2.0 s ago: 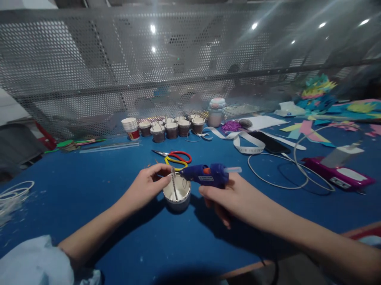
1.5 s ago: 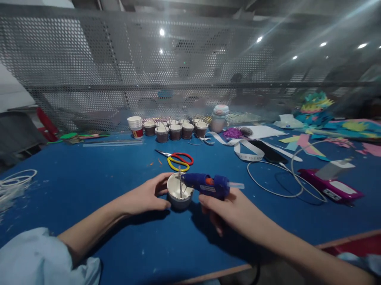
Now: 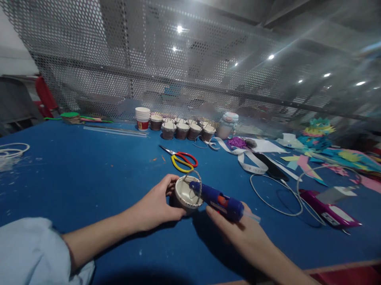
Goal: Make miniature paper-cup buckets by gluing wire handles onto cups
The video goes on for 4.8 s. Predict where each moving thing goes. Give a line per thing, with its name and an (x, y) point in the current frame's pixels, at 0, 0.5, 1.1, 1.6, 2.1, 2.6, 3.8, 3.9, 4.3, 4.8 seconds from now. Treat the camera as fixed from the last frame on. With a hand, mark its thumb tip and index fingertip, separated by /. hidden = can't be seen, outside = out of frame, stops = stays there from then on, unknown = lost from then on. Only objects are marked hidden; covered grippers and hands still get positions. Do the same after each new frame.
left hand: (188, 213)/(187, 185) (189, 213)/(187, 186) (185, 179)/(188, 168) (188, 176)/(191, 178) (185, 175)/(190, 177) (184, 175)/(189, 177) (186, 176)/(192, 177) stops
right hand: (207, 206)/(217, 221) (207, 206)/(221, 223) (208, 204)/(220, 221) (208, 205)/(221, 222) (214, 205)/(222, 221) (210, 204)/(222, 221) (211, 205)/(223, 225) stops

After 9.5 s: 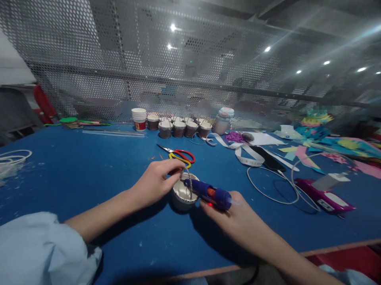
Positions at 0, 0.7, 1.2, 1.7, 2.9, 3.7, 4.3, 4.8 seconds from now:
twine-wrapped paper cup with wire handle: (185, 194) (185, 194) (188, 196) (187, 196) (175, 185) stops
blue hot glue gun: (211, 194) (213, 192) (230, 193) (240, 197) (229, 161) (224, 173) (220, 187) (223, 191)
left hand: (179, 171)/(186, 172) (179, 171)/(186, 172) (181, 173)/(186, 174) (182, 174)/(186, 173) (176, 193)/(170, 171) (172, 189)/(170, 170) (178, 194)/(172, 172) (171, 187)/(169, 170)
right hand: (202, 200)/(217, 214) (204, 198)/(219, 214) (213, 199)/(221, 222) (220, 196)/(214, 212) (216, 167)/(219, 181) (213, 179)/(219, 199) (209, 191)/(223, 202) (216, 194)/(226, 203)

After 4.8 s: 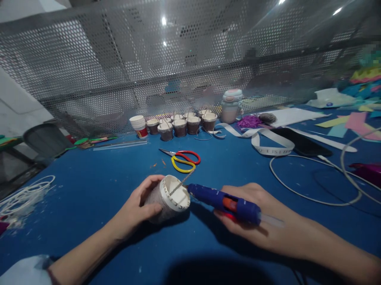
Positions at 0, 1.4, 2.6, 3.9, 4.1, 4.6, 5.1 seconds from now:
blue hot glue gun: (228, 204) (223, 208) (221, 211) (216, 204) (217, 205) (225, 201) (226, 196)
left hand: (163, 203)/(165, 180) (164, 210)/(166, 184) (167, 218)/(170, 186) (167, 214)/(171, 186) (166, 214)/(171, 186) (163, 207)/(165, 181) (161, 205)/(164, 180)
right hand: (218, 209)/(234, 221) (214, 214)/(230, 225) (214, 218)/(226, 228) (206, 214)/(221, 224) (208, 215)/(223, 226) (216, 209)/(239, 224) (215, 208)/(240, 220)

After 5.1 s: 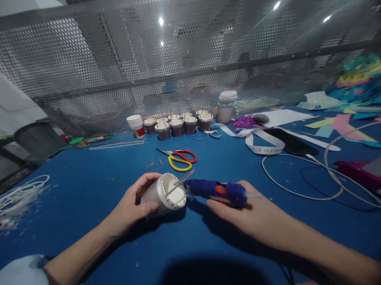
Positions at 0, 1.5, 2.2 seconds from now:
twine-wrapped paper cup with wire handle: (165, 195) (136, 164) (142, 167)
blue hot glue gun: (220, 192) (217, 158) (212, 161)
left hand: (159, 201)/(161, 178) (143, 169)/(130, 154) (149, 172)/(138, 159)
right hand: (209, 203)/(233, 212) (212, 163)/(212, 169) (210, 167)/(209, 168)

